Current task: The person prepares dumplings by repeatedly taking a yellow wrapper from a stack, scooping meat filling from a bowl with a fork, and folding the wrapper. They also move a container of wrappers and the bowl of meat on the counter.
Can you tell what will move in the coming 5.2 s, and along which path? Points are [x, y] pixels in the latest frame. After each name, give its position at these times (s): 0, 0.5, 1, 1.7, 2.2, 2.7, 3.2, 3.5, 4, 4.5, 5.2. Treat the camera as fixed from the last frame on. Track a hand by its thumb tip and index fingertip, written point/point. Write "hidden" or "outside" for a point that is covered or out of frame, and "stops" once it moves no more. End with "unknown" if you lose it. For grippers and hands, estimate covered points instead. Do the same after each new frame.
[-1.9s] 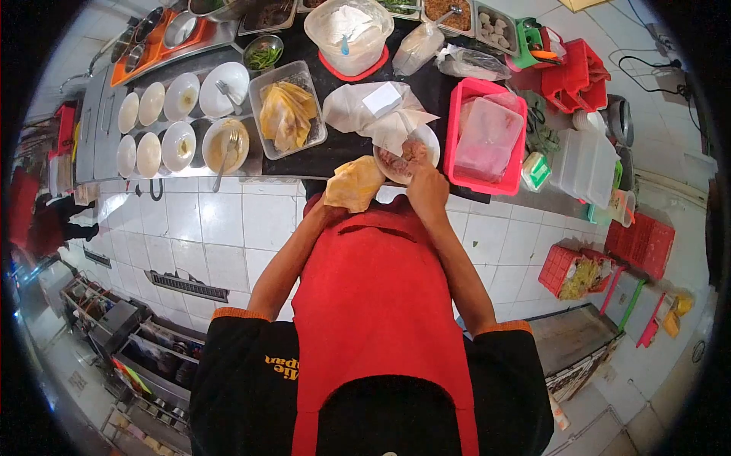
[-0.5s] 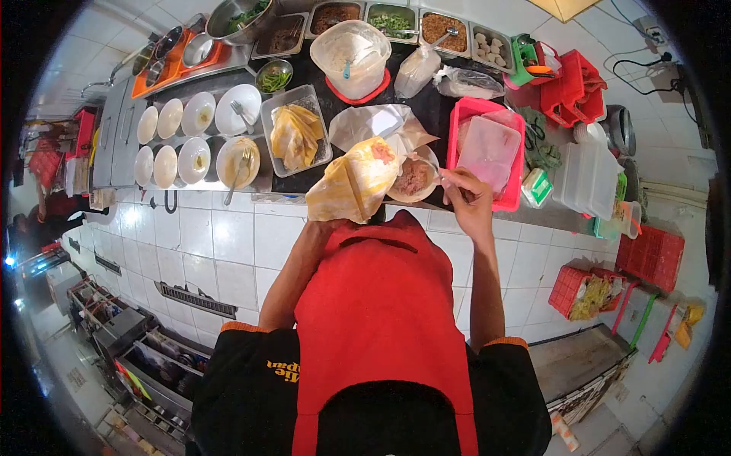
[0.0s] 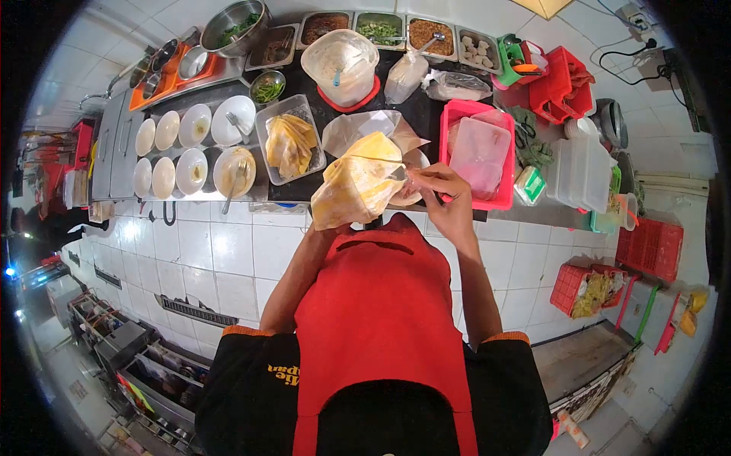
stack of yellow wrappers: [358, 180] [360, 190] [346, 199] [351, 211] [355, 196] [358, 187] [348, 179] [361, 188] [347, 195] [348, 210] [348, 204]
metal fork: [409, 173] [391, 168] [383, 187] [404, 188] [396, 180] [407, 173] [404, 180] [398, 170] [375, 188] [414, 194] [412, 197]
left hand: [363, 190]/[362, 166] [352, 189]/[366, 169] [329, 185]/[354, 181] [369, 219]/[375, 203] [346, 192]/[360, 180] [341, 175]/[356, 169] [321, 171]/[349, 160] [335, 179]/[360, 169] [328, 186]/[356, 183] [347, 200]/[357, 193] [340, 187]/[354, 183]
right hand: [421, 186]/[410, 173] [395, 184]/[399, 171] [396, 193]/[388, 180] [415, 200]/[413, 198] [415, 187]/[406, 176] [432, 188]/[418, 171] [420, 187]/[409, 174] [411, 186]/[409, 173] [387, 205]/[379, 188] [423, 203]/[420, 200] [427, 206]/[417, 198]

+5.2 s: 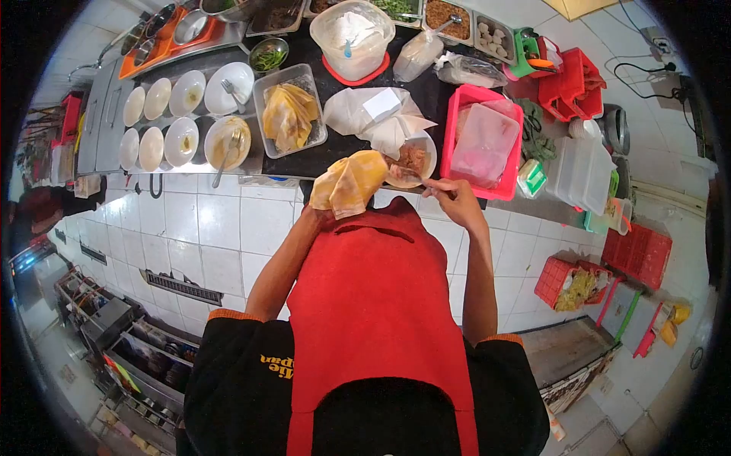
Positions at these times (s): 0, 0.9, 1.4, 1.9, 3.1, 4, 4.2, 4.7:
stack of yellow wrappers: [349, 182] [369, 164] [362, 157] [354, 168] [353, 190] [353, 169] [350, 166] [360, 168]
metal fork: [418, 180] [432, 155] [424, 146] [374, 174] [417, 179] [414, 165] [428, 166] [424, 160]
left hand: [343, 164]/[357, 160] [364, 161]/[373, 148] [340, 146]/[367, 136] [336, 159]/[358, 156] [351, 175]/[364, 172] [344, 160]/[359, 148] [325, 153]/[346, 146] [345, 160]/[356, 146]
right hand: [433, 191]/[423, 182] [447, 174]/[435, 159] [440, 167]/[436, 151] [383, 187]/[380, 169] [424, 190]/[422, 183] [432, 175]/[424, 164] [446, 179]/[437, 168] [443, 178]/[429, 161]

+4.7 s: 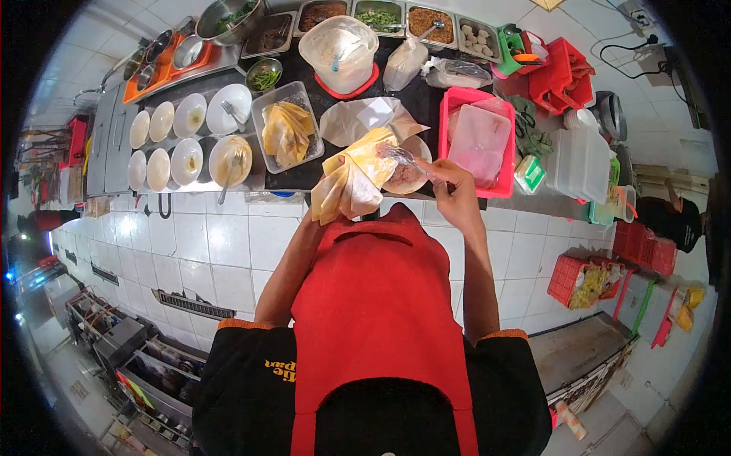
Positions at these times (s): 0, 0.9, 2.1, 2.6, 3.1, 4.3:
stack of yellow wrappers: [354, 176] [355, 174] [343, 195] [349, 172] [364, 166] [334, 203]
metal fork: [412, 162] [346, 187] [408, 183] [404, 154] [429, 139] [418, 176]
left hand: [339, 169]/[350, 155] [333, 173]/[359, 170] [345, 189]/[352, 180] [343, 174]/[346, 158] [339, 156]/[357, 147] [302, 200]/[326, 188]
right hand: [433, 178]/[418, 162] [362, 204]/[360, 182] [425, 191]/[420, 186] [428, 173]/[419, 159] [445, 157]/[434, 142] [425, 187]/[422, 179]

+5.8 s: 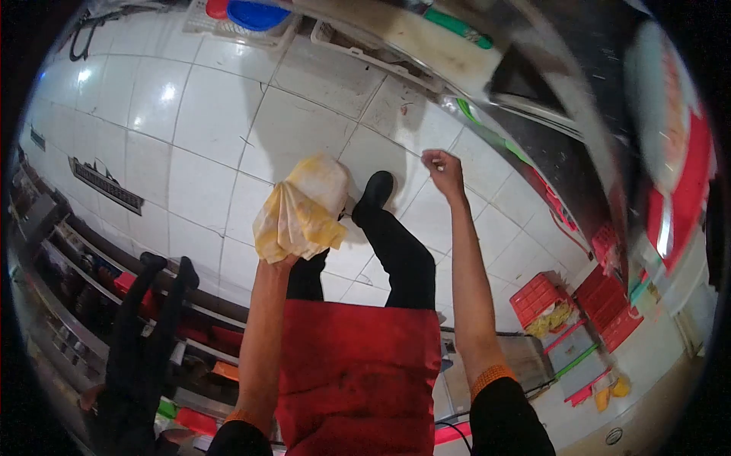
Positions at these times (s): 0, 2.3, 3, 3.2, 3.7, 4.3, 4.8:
stack of yellow wrappers: [303, 207] [412, 386] hidden hidden hidden hidden hidden
left hand: [261, 206]/[284, 190] [407, 404]/[408, 355] unknown
right hand: [423, 157]/[425, 152] outside/[610, 435] unknown

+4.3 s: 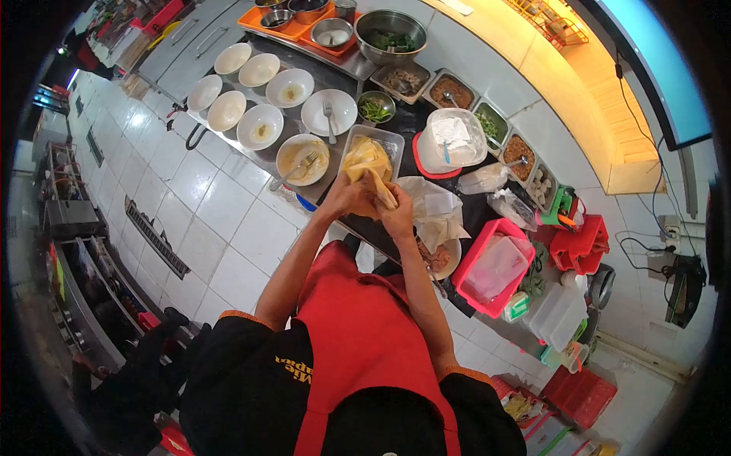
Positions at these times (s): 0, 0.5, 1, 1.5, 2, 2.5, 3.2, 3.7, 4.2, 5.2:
stack of yellow wrappers: [375, 190] [306, 156] [401, 198] [404, 219] [394, 221] [399, 228] [415, 245] [441, 227] [447, 227] [445, 239]
metal fork: [434, 276] [434, 276] [434, 276] [434, 276] [431, 262] [443, 265] [449, 269] [482, 260] [475, 255] [470, 228]
bunch of folded yellow dumplings: [361, 182] [371, 161] stops
left hand: [372, 173]/[377, 170] [309, 154]/[312, 144] [372, 194]/[370, 179] [377, 180]/[420, 197] [390, 212]/[394, 210] [400, 219]/[401, 216] [419, 233]/[422, 236] [441, 219]/[444, 220] [445, 206]/[456, 217] [454, 222]/[456, 229]
right hand: [369, 194]/[377, 183] [389, 166]/[397, 151] [404, 198]/[404, 195] [455, 236]/[459, 231] [433, 279]/[436, 274] [451, 284]/[449, 275] [446, 282]/[447, 271] [481, 276]/[483, 265] [475, 267]/[477, 252] [457, 245]/[466, 241]

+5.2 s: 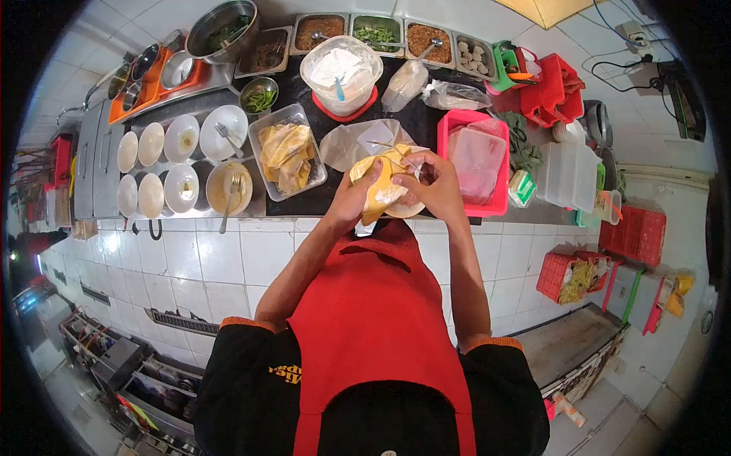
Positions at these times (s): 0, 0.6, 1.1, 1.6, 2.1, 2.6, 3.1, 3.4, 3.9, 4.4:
stack of yellow wrappers: [380, 180] [379, 184] [381, 183] [374, 187] [371, 184] [369, 191] [353, 179] [329, 209] [353, 213] [343, 210]
metal fork: [396, 154] [404, 159] [404, 157] [406, 157] [413, 154] [402, 166] [323, 205] [416, 203] [403, 204] [413, 210]
left hand: [374, 159]/[388, 161] [386, 170]/[396, 175] [391, 183]/[392, 170] [379, 183]/[390, 176] [377, 180]/[386, 168] [367, 172]/[384, 170] [351, 188]/[358, 170] [327, 202]/[337, 191] [354, 206]/[365, 203] [334, 197]/[352, 194]
right hand: [396, 178]/[405, 167] [398, 176]/[400, 171] [396, 179]/[396, 178] [394, 182]/[397, 182] [396, 182]/[400, 175] [389, 190]/[396, 181] [359, 222]/[349, 201] [427, 211]/[423, 201] [412, 215]/[407, 209] [430, 217]/[420, 210]

